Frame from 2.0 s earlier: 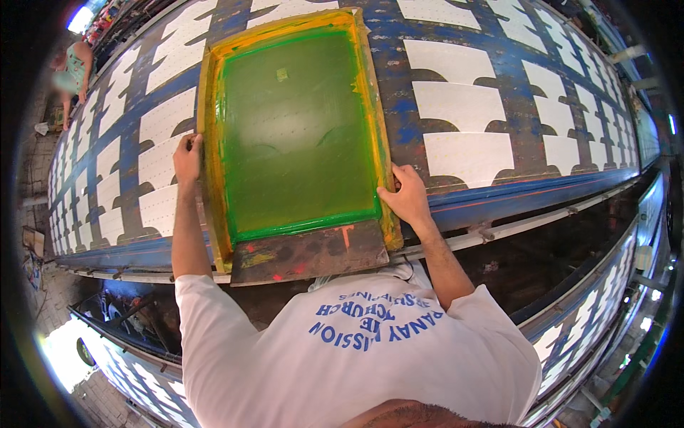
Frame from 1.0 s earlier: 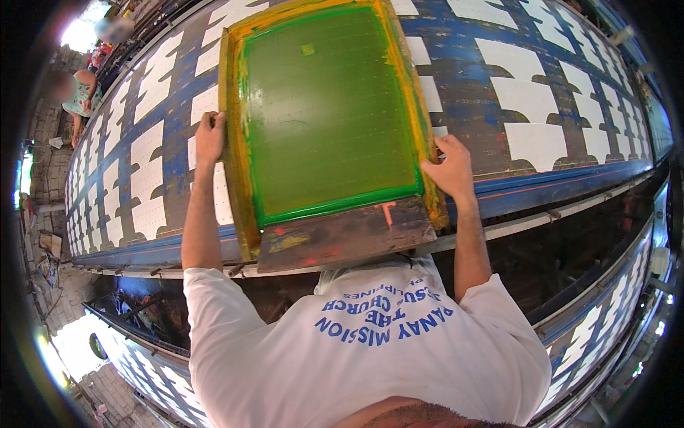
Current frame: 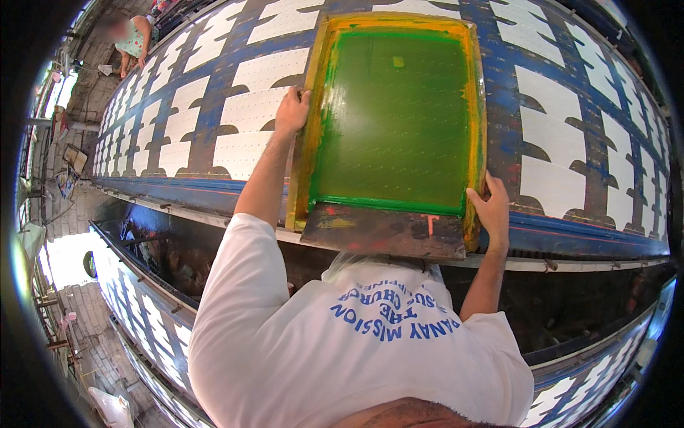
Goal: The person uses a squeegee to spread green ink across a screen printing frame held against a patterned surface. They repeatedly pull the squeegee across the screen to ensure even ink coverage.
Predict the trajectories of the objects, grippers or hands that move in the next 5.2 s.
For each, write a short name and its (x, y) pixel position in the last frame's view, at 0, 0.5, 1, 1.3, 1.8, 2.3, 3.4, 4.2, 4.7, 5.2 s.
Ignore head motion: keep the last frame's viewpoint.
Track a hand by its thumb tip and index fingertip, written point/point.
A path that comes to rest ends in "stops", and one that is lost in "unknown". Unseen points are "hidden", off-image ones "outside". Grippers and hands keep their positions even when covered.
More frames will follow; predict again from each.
yellow screen printing frame with green mesh: (395, 123) (397, 128) (399, 132) (397, 134) (389, 135) (390, 136) (398, 135) (399, 124) (396, 123) (404, 127)
paint-stained wooden squeegee: (385, 232) (382, 232) (389, 219) (387, 216) (404, 104) (408, 33) (390, 213) (382, 231) stops
left hand: (308, 92)/(299, 92) (316, 88)/(307, 88) (320, 85)/(313, 85) (321, 86)/(313, 87) (306, 88)/(305, 95) (302, 93)/(299, 101) (313, 84)/(309, 90) (311, 88)/(303, 89) (304, 91)/(296, 91) (299, 94)/(292, 95)
right hand: (470, 190)/(486, 169) (391, 258)/(382, 232) (408, 228)/(399, 210) (407, 228)/(396, 207) (413, 108)/(405, 99) (404, 34)/(408, 30) (405, 220)/(394, 203) (398, 261)/(400, 228) (466, 205)/(480, 187) (469, 204)/(484, 180)

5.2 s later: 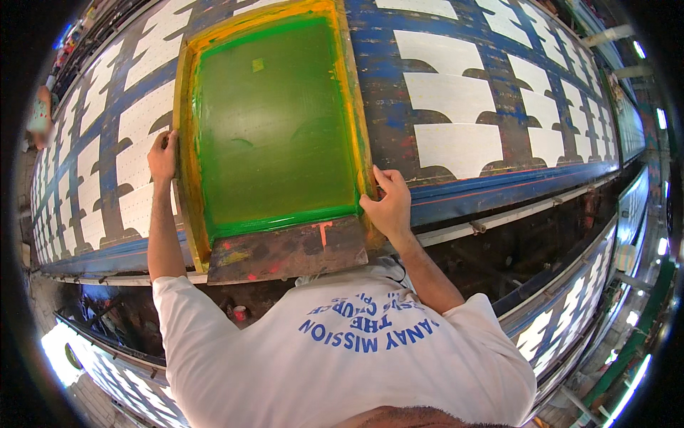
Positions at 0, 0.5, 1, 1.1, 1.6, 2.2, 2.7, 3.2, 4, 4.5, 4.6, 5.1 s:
yellow screen printing frame with green mesh: (278, 134) (320, 117) (442, 103) (448, 105) (444, 114) (436, 127) (440, 123) (441, 123) (431, 125) stops
paint-stained wooden squeegee: (289, 250) (323, 240) (450, 210) (456, 211) (450, 215) (465, 214) (465, 200) (462, 194) (422, 25) (427, 30) (425, 45) (458, 196)
left hand: (174, 132)/(171, 133) (192, 105)/(184, 108) (333, 74)/(315, 74) (344, 77)/(324, 77) (345, 87)/(326, 86) (360, 82)/(338, 80) (365, 81)/(345, 76) (365, 79)/(352, 80) (347, 87)/(338, 92) (344, 87)/(337, 91) (345, 86)/(338, 89) (343, 77)/(333, 78)
right hand: (366, 194)/(375, 164) (414, 179)/(422, 150) (504, 163)/(508, 142) (506, 167)/(510, 147) (502, 173)/(506, 153) (478, 226)/(474, 213) (481, 204)/(471, 190) (480, 199)/(468, 183) (427, 29)/(425, 26) (428, 28)/(425, 26) (434, 47)/(431, 44) (474, 202)/(463, 189)

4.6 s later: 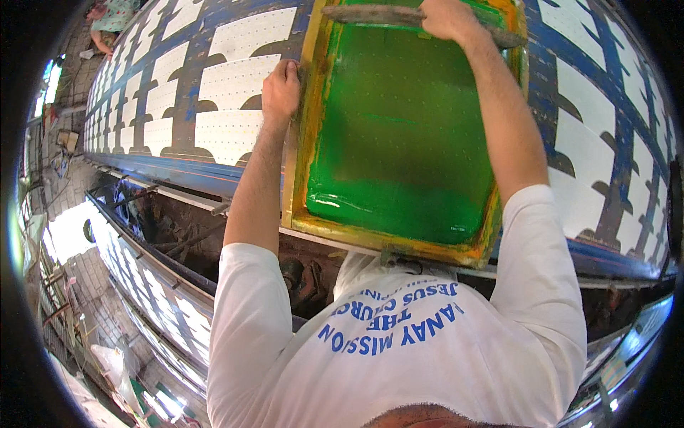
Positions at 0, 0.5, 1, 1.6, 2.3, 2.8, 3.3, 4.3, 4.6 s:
yellow screen printing frame with green mesh: (406, 120) (415, 116) (414, 117) (407, 101) (419, 101) (547, 130) (577, 159) (556, 174) (561, 174)
paint-stained wooden squeegee: (424, 19) (399, 212) (394, 221) (386, 233) (381, 239) (515, 252) (546, 264) (540, 259) (547, 254)
left hand: (292, 62)/(295, 64) (300, 52)/(302, 50) (309, 56)/(302, 52) (300, 60)/(291, 58) (292, 61)/(286, 61) (444, 49)/(423, 43) (509, 92)/(488, 81) (516, 91)/(498, 82) (522, 92)/(505, 85)
right hand: (431, 22)/(434, 19) (409, 227)/(402, 206) (405, 236)/(399, 217) (507, 198)/(518, 185) (491, 206)/(509, 183) (583, 217)/(589, 202) (594, 232)/(601, 217) (550, 283)/(549, 266) (563, 266)/(563, 251)

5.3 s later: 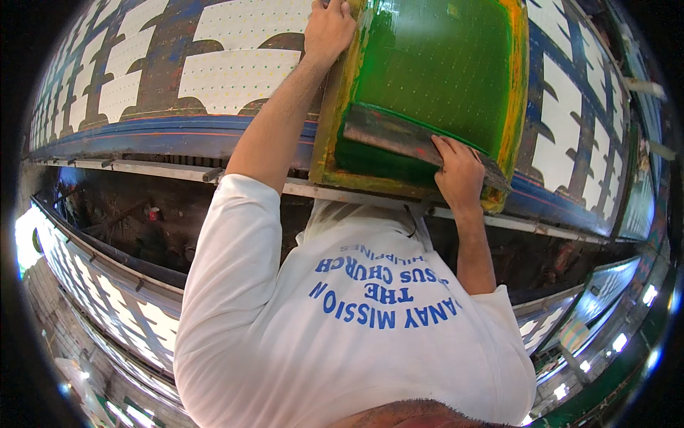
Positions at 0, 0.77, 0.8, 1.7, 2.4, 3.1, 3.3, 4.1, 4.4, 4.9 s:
yellow screen printing frame with green mesh: (425, 80) (428, 83) (429, 82) (424, 84) (426, 89) (435, 81) (434, 78) (499, 96) (543, 121) (547, 129)
paint-stained wooden squeegee: (425, 146) outside outside (440, 83) (421, 167) (408, 187) (408, 187) (478, 199) (522, 208) (524, 213)
left hand: (344, 6)/(337, 5) (331, 15)/(327, 17) (331, 15)/(327, 17) (333, 6)/(326, 7) (349, 5)/(333, 4) (326, 9)/(309, 6) (324, 10)/(307, 7) (394, 9)/(377, 3) (486, 52)/(470, 41) (501, 69)/(487, 60)
right hand: (445, 163)/(438, 137) outside outside (458, 91)/(446, 80) (445, 183)/(431, 161) (497, 155)/(502, 144) (490, 157)/(501, 142) (539, 168)/(547, 153) (563, 183)/(568, 171) (560, 191)/(566, 178)

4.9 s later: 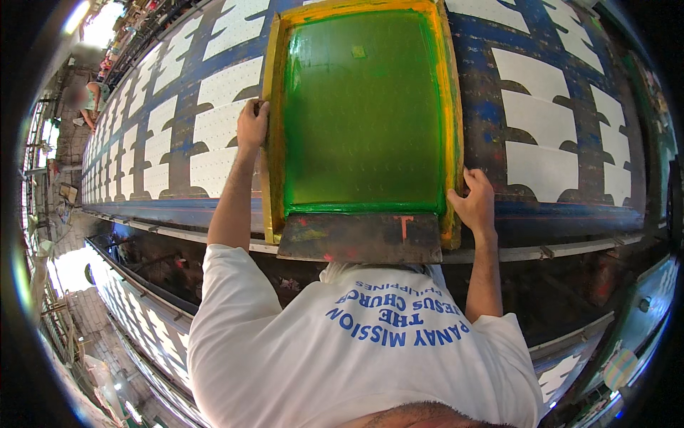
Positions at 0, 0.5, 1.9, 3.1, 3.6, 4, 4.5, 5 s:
yellow screen printing frame with green mesh: (363, 118) (357, 124) (367, 136) (356, 127) (358, 127) (360, 129) (360, 128) (367, 130)
paint-stained wooden squeegee: (360, 238) (361, 235) (373, 214) (364, 63) (360, 22) (353, 24) (345, 125) (371, 206)
left hand: (266, 103)/(261, 102) (275, 101)/(268, 101) (280, 91)/(277, 93) (266, 101)/(268, 105) (263, 103)/(266, 109) (264, 105)/(266, 109) (266, 98)/(269, 102) (271, 92)/(273, 95)
right hand: (454, 191)/(465, 167) (453, 185)/(470, 165) (385, 226)/(369, 205) (373, 65)/(367, 58) (366, 25)/(358, 16) (359, 24)/(352, 23) (352, 121)/(341, 123) (376, 211)/(364, 200)

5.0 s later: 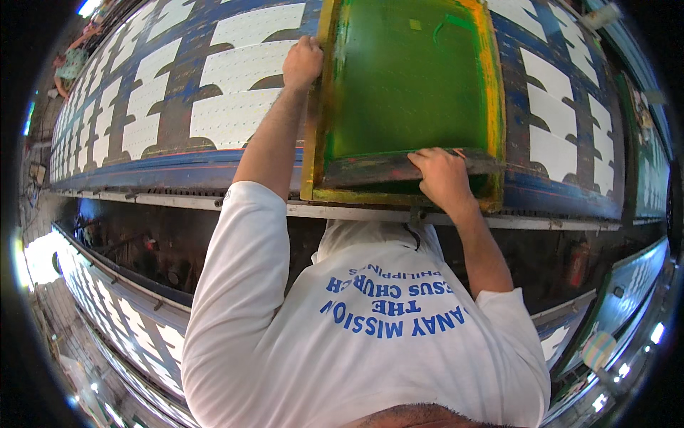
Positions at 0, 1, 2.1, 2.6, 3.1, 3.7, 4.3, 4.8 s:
yellow screen printing frame with green mesh: (408, 94) (408, 91) (410, 106) (409, 106) (404, 91) (396, 105) (413, 88) (428, 78)
paint-stained wooden squeegee: (411, 168) (418, 8) (414, 163) (416, 178) (405, 197) (404, 203) (400, 209) (407, 203)
left hand: (313, 38)/(309, 44) (303, 48)/(305, 55) (313, 39)/(308, 44) (315, 37)/(309, 41) (309, 38)/(303, 42) (292, 45)/(287, 50) (295, 47)/(293, 50) (286, 38)/(287, 42)
right hand: (426, 171)/(414, 159) (421, 8)/(419, 3) (428, 167)/(422, 160) (436, 186)/(423, 172) (427, 218)/(423, 189) (500, 171)/(500, 160) (485, 159)/(495, 140) (502, 152)/(510, 131)

